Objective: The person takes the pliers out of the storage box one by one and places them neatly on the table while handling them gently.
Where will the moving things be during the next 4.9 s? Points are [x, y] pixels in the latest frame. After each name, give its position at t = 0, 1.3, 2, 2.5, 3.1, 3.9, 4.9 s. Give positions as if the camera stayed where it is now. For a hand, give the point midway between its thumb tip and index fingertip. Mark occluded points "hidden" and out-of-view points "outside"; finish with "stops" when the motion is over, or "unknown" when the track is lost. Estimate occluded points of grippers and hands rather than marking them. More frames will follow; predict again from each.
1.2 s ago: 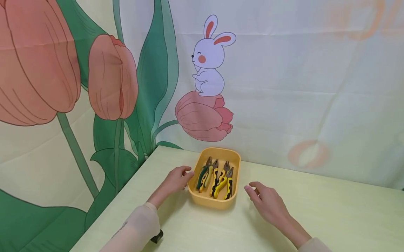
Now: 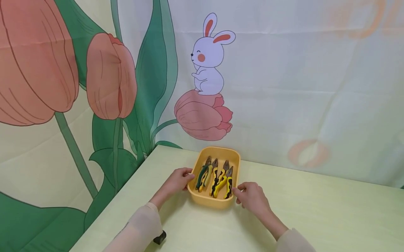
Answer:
yellow plastic storage box: [215, 177] [219, 183] [225, 190] [230, 194] [239, 200] [251, 208] [267, 217]
green and yellow handled pliers: [205, 172] [210, 177] [215, 183] [220, 188] [227, 191] [237, 197] [250, 204]
left hand: [191, 168] [195, 175] [200, 182] [204, 186] [212, 191] [220, 196] [233, 205]
right hand: [225, 185] [233, 194] [239, 202] [245, 208] [254, 215] [266, 220] [280, 227]

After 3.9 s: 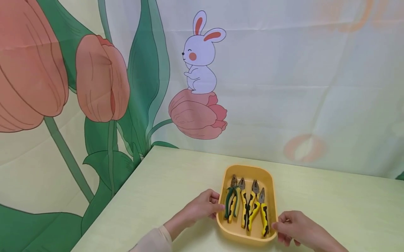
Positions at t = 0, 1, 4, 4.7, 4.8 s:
yellow plastic storage box: [247, 205] [264, 213] [289, 225] stops
green and yellow handled pliers: [233, 195] [245, 201] [270, 205] stops
left hand: [217, 195] [229, 203] [262, 203] [268, 220] [269, 222]
right hand: [262, 217] [276, 223] [303, 233] stops

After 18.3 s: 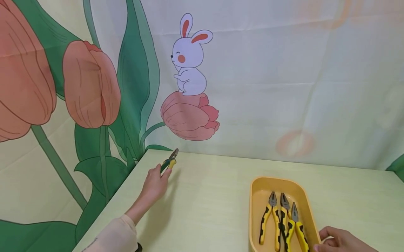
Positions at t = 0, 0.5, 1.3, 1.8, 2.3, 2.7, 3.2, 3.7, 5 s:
green and yellow handled pliers: [170, 162] [165, 163] [166, 168] [167, 173] [169, 176] [169, 177] [168, 178] stops
left hand: [164, 162] [160, 164] [161, 168] [163, 172] [166, 176] [166, 177] [165, 178] [166, 179] [165, 183]

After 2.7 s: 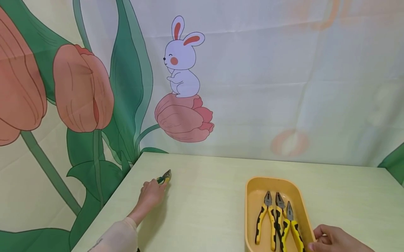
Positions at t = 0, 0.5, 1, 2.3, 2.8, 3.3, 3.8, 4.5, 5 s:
left hand: [161, 180] [161, 181] [161, 182] [160, 186] stops

